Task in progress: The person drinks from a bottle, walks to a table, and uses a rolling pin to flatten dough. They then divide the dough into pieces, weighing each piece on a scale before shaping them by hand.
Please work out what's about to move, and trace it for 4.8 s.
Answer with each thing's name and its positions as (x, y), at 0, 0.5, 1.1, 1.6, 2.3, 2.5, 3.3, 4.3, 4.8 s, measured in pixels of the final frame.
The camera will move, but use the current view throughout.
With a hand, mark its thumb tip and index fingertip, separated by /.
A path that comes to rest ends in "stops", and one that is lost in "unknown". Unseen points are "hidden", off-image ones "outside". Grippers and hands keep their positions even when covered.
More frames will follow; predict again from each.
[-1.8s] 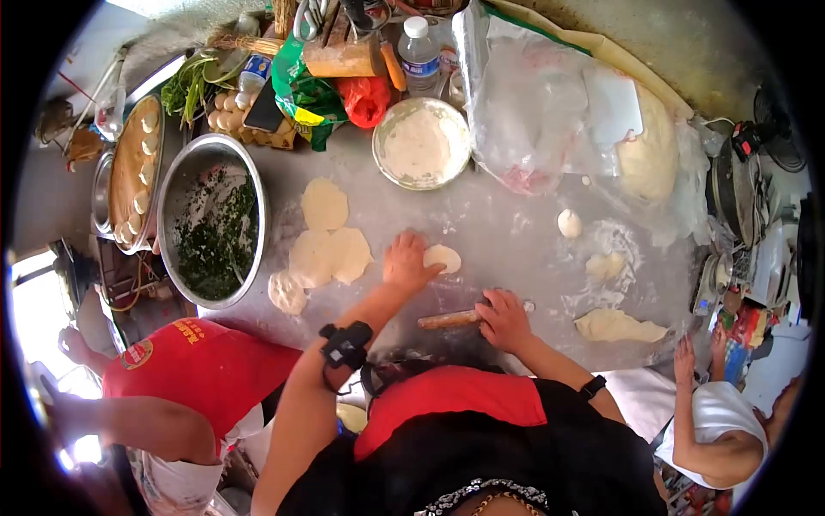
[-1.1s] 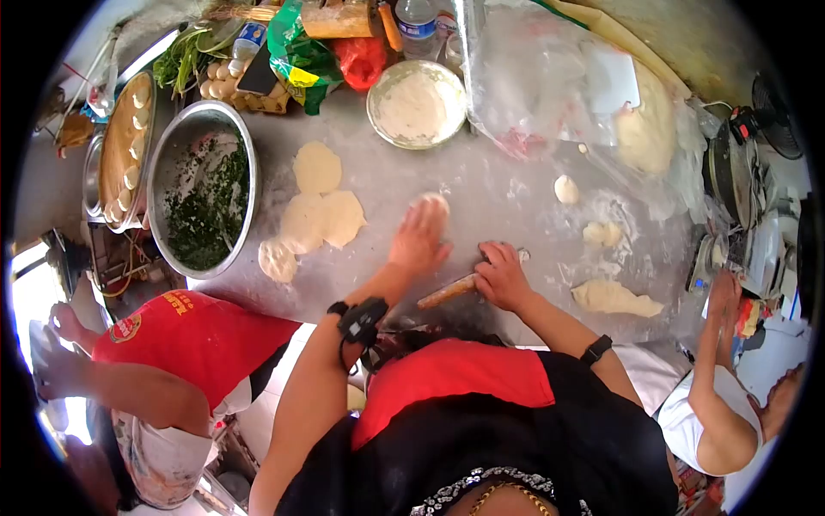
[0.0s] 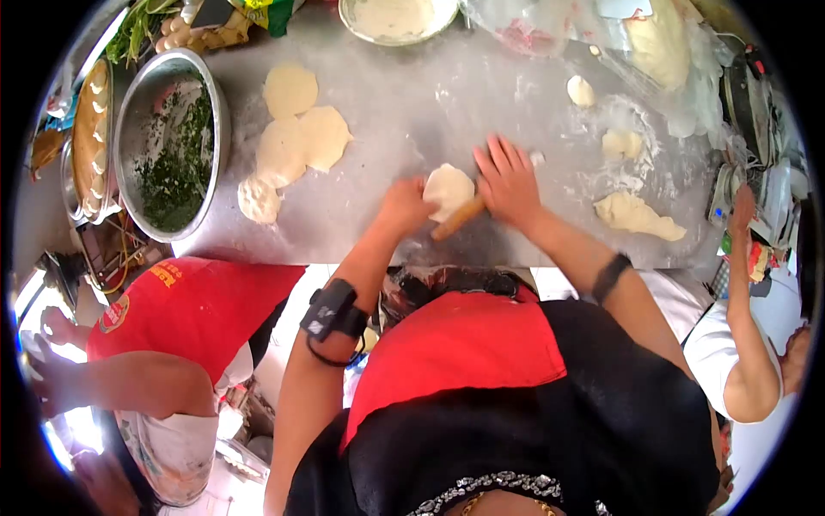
wooden rolling pin: (487, 200) (480, 177) (484, 209) (500, 208) (506, 179) (518, 183) (516, 176) hidden hidden
dough piece for wrapper: (449, 191) (447, 184) (438, 201) (317, 153) stops
dough piece for wrapper: (580, 90) (580, 90) (580, 90) (580, 90) (386, 116) (382, 96) hidden hidden hidden
left hand: (437, 189)/(428, 177) (432, 180)/(428, 168) (415, 199)/(417, 191) (352, 180)/(329, 161) (419, 156)/(420, 123) (393, 102)/(393, 75) (461, 117)/(464, 88) unknown
right hand: (480, 172)/(479, 143) (463, 155)/(461, 127) (476, 195)/(475, 168) (501, 200)/(503, 169) (480, 161)/(477, 133) (500, 177)/(496, 152) (497, 171)/(496, 146) unknown

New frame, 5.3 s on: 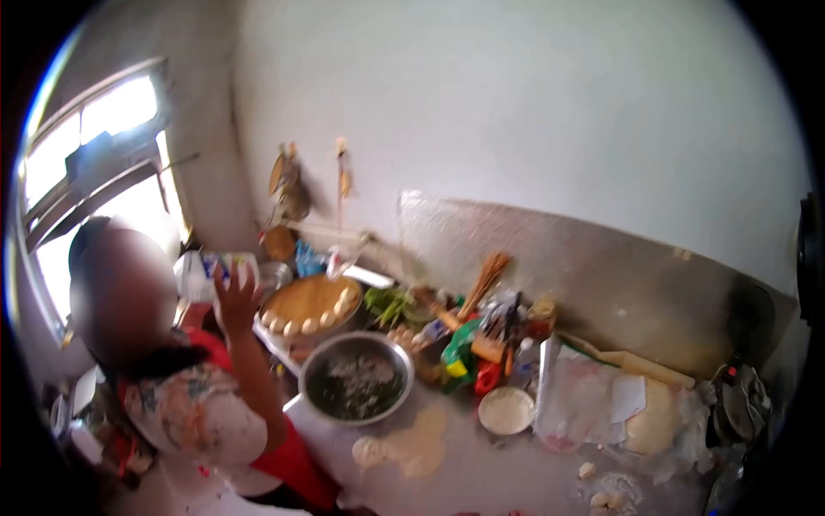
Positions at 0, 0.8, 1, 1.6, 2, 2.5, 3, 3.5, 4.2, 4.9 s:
wooden rolling pin: hidden outside (497, 510) outside outside outside (516, 507) (523, 508) (522, 506) (511, 512)
dough piece for wrapper: hidden outside outside outside outside (451, 498) (426, 453) stops
dough piece for wrapper: (586, 471) (586, 471) (586, 471) (586, 471) (586, 471) (586, 471) (564, 466) (500, 458) (513, 453) (496, 508)
left hand: (481, 511)/(479, 499) (460, 515)/(458, 515) (472, 510)/(469, 506) outside outside (446, 492)/(444, 478) outside/(508, 508) (521, 438)/(522, 422) (511, 467)/(515, 448) (496, 502)/(495, 501)
right hand: outside outside/(507, 503) (492, 492)/(501, 478) outside/(501, 505) outside/(495, 505) outside/(497, 511) (560, 471)/(571, 460) (519, 503)/(524, 490) (520, 500)/(526, 487) (511, 497)/(519, 481)

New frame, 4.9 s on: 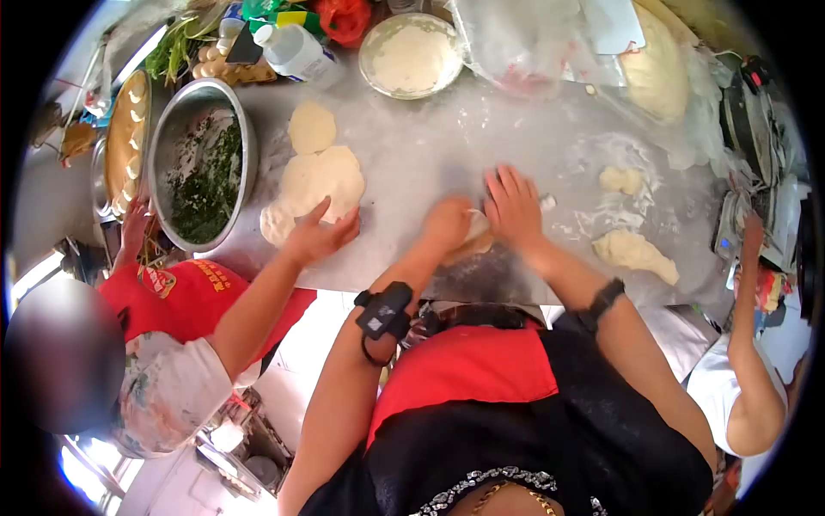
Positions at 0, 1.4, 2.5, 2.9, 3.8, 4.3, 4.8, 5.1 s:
wooden rolling pin: (499, 232) (492, 249) (504, 264) (512, 263) (519, 246) (529, 218) stops
dough piece for wrapper: (474, 228) (455, 235) (464, 240) (448, 209) (405, 180) (407, 178) (405, 190) (435, 184)
small dough lump: hidden hidden hidden (595, 146) (513, 208) stops
tiny dough scrap: (590, 89) (590, 89) (590, 89) (590, 89) (590, 89) (590, 89) (501, 149) (435, 198)
left hand: (469, 215)/(468, 209) (439, 226)/(434, 224) (446, 233)/(444, 234) (442, 213)/(437, 196) (503, 232)/(507, 197) (455, 200)/(444, 170) (394, 193)/(379, 194) (420, 187)/(409, 179)
right hand: (489, 204)/(490, 174) (485, 236)/(487, 209) (499, 266)/(502, 241) (510, 269)/(517, 243) (524, 259)/(529, 237) (593, 109)/(598, 96) (527, 136)/(525, 134) (437, 193)/(437, 188)

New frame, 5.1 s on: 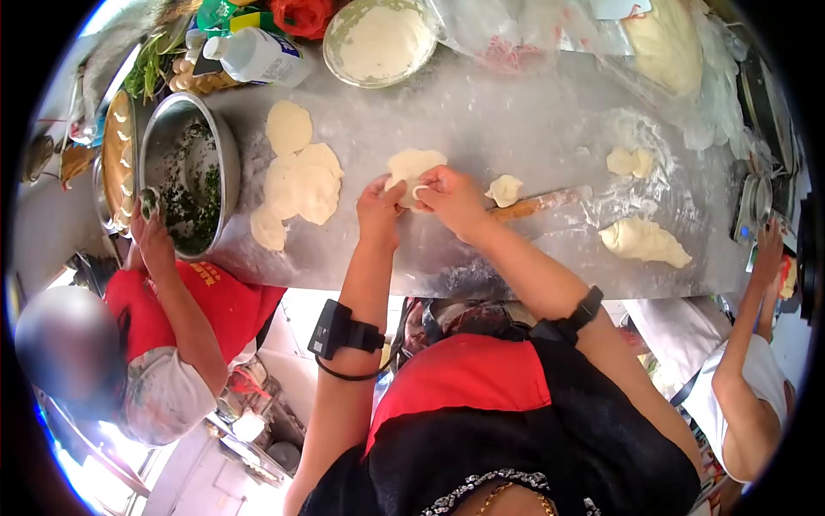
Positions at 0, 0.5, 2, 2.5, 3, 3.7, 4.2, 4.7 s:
dough piece for wrapper: (416, 178) (398, 190) (409, 197) (418, 199) (471, 137) (703, 189) stops
long dough log: (644, 241) (644, 241) (644, 241) (644, 241) (644, 241) (641, 239) (635, 244) (626, 233)
tiny dough scrap: (420, 192) (437, 187) (515, 205) hidden hidden hidden (683, 201) (683, 201)
left hand: (402, 182)/(391, 173) (383, 197)/(362, 175) (395, 204)/(379, 191) (417, 203)/(406, 189) (450, 133)/(447, 117) (631, 254)/(649, 239) (624, 258)/(637, 242) (626, 225)/(633, 204)
right hand: (420, 188)/(420, 182) (441, 188)/(439, 177) (507, 209)/(513, 205) (583, 227)/(580, 225) (659, 235)/(655, 235) (695, 241)/(695, 232) (648, 265)/(656, 243) (652, 236)/(655, 218)

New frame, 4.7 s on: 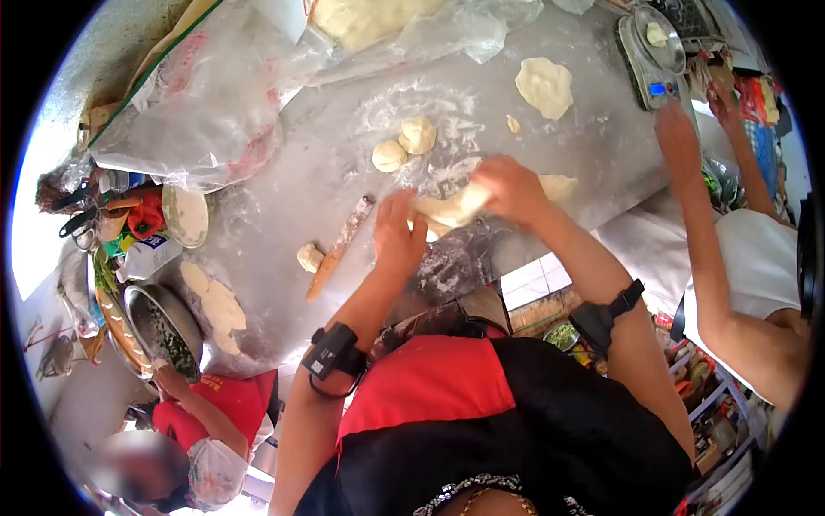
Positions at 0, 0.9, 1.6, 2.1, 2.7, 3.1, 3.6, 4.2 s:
wooden rolling pin: (340, 246) (340, 246) (340, 246) (340, 246) (340, 246) (340, 246) (336, 232) (254, 203)
small dough lump: (311, 257) (311, 257) (311, 257) (311, 257) (311, 257) (309, 255) (293, 159) (293, 159)
long dough log: (470, 204) (502, 214) (422, 249) (413, 245) (392, 260) (404, 261) (406, 259) (412, 255)
left hand: (421, 217)/(414, 191) (464, 249)/(468, 205) (379, 288)/(376, 265) (388, 286)/(376, 257) (363, 274)/(336, 251) (312, 268)/(297, 256) (339, 255)/(327, 229) (381, 292)/(387, 261)
right hand: (485, 195)/(476, 174) (527, 192)/(542, 168) (519, 197)/(534, 170) (454, 236)/(452, 205) (415, 265)/(405, 238) (425, 284)/(407, 263) (423, 279)/(403, 253) (425, 273)/(416, 243)

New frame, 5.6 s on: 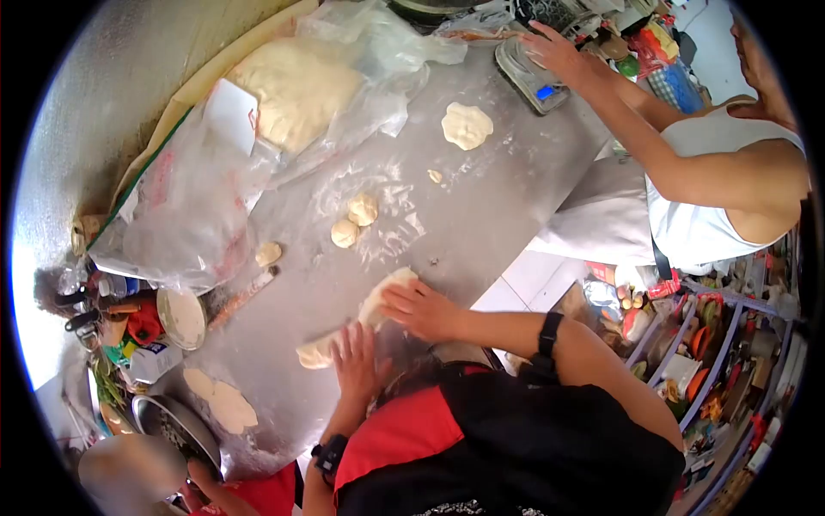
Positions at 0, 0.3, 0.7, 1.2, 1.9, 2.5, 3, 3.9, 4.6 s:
long dough log: (363, 317) (341, 297) (370, 315) (360, 315) (393, 275) (394, 278) (406, 272) stops
digital kitchen scale: (531, 75) (531, 75) (531, 75) (531, 75) (531, 75) (531, 75) (526, 89) (460, 120) (277, 360)
round metal dish: (527, 54) (527, 54) (527, 54) (527, 54) (527, 54) (527, 54) (521, 67) (476, 155) (265, 343)
small dough lump: (528, 49) (528, 49) (528, 49) (528, 49) (528, 49) (528, 49) (518, 63) (473, 152) (260, 347)
left hand: (385, 356)/(360, 325) (340, 303)/(314, 279) (358, 362)/(329, 339) (328, 361)/(297, 341) (352, 339)/(337, 318) (378, 283)/(361, 267) (402, 201)/(388, 176) (461, 135)/(428, 127) (248, 358)/(250, 349)
right hand: (410, 331)/(387, 309) (370, 288)/(356, 264) (406, 296)/(398, 282) (386, 285)/(382, 265) (456, 214)/(458, 206) (536, 54)/(540, 51) (534, 71)/(538, 70) (498, 136)/(498, 130) (271, 345)/(275, 320)

